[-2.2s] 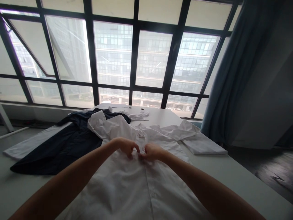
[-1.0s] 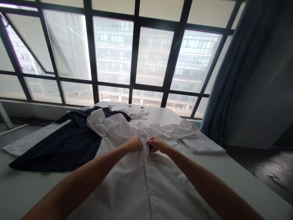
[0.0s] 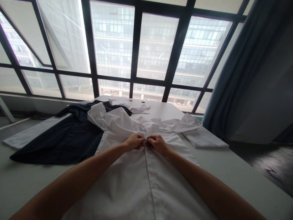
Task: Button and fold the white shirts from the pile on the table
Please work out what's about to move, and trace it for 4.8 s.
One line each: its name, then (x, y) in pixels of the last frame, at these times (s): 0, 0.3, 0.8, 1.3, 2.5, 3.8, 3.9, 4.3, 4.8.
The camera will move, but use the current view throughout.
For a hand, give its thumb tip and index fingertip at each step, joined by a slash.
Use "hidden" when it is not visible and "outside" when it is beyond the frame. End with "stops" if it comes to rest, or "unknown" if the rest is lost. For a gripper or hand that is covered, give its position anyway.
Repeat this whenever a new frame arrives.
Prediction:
white button-up shirt: (146, 163) (146, 163) (146, 162) (145, 163) (146, 159) stops
left hand: (147, 140)/(145, 143) (147, 139)/(145, 143) (148, 137)/(144, 142) (145, 138)/(144, 141) (140, 133)/(142, 122) (144, 120)/(144, 120) (144, 124)/(145, 125) (144, 136)/(143, 137) (148, 136)/(145, 137)
right hand: (148, 140)/(146, 144) (146, 141)/(146, 144) (144, 141)/(145, 142) (147, 139)/(147, 142) (143, 134)/(146, 129) (148, 132)/(146, 134) (148, 134)/(146, 136) (149, 134)/(149, 135) (149, 135)/(149, 138)

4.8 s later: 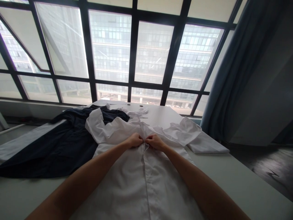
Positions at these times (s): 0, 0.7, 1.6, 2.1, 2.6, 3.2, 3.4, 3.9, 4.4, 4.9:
white button-up shirt: (144, 167) (145, 168) (144, 168) (144, 169) (144, 169) (144, 170) (145, 176) (142, 167) (143, 164) (143, 163)
left hand: (146, 142)/(142, 144) (145, 140)/(141, 142) (144, 137)/(140, 142) (144, 138)/(140, 141) (145, 137)/(143, 140) (141, 147)/(140, 139) (140, 158)/(140, 150) (131, 131)/(135, 129) (131, 126)/(129, 126) (134, 121)/(132, 113)
right hand: (146, 142)/(146, 144) (145, 138)/(144, 140) (143, 140)/(143, 141) (143, 140)/(143, 141) (145, 139)/(146, 142) (148, 141)/(150, 139) (147, 145)/(151, 146) (145, 133)/(140, 131) (151, 130)/(154, 130) (153, 122)/(155, 116)

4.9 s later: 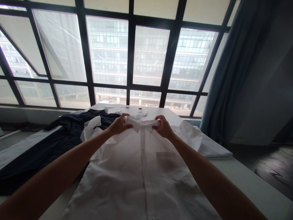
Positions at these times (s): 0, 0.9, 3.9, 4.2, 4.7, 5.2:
white button-up shirt: (143, 171) (141, 156) (139, 172) (139, 172) stops
left hand: (133, 126)/(130, 118) (116, 121)/(110, 121) (115, 139)/(119, 140) (111, 145)/(117, 147) (112, 142)/(115, 143) (106, 140)/(109, 138)
right hand: (152, 126)/(154, 120) (155, 123)/(158, 121) (166, 154)/(165, 150) (164, 165)/(167, 166) (164, 184)/(161, 173) (176, 195)/(174, 187)

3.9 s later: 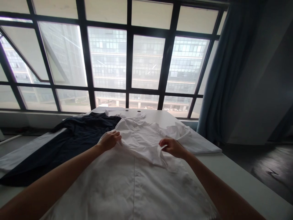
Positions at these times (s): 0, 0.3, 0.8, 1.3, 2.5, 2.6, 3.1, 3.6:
white button-up shirt: (137, 166) (138, 168) (139, 168) (138, 169) (142, 151) (140, 155) (139, 155) (134, 161)
left hand: (116, 139)/(120, 140) (112, 144)/(117, 146) (113, 142)/(116, 143) (107, 140)/(110, 138) unknown
right hand: (160, 150)/(160, 146) (157, 156)/(161, 159) (158, 173)/(156, 165) (168, 184)/(167, 177) (143, 182)/(134, 167) (143, 179)/(134, 166) (142, 181)/(135, 161) (142, 182)/(137, 162)

